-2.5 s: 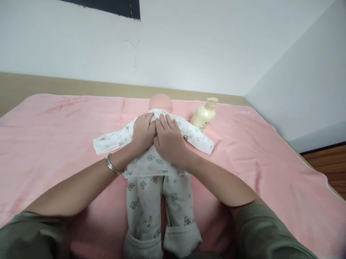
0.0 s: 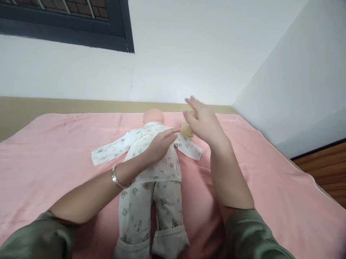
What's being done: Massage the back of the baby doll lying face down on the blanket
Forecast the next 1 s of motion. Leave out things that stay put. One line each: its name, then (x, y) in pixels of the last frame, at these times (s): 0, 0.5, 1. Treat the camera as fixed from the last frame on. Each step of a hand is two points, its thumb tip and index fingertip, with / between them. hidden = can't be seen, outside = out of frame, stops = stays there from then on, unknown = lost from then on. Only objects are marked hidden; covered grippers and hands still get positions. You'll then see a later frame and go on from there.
left hand: (177, 132)/(182, 129) (177, 100)/(194, 103) (168, 117)/(180, 119)
right hand: (186, 111)/(183, 100) (185, 105)/(183, 109) (186, 108)/(184, 114)

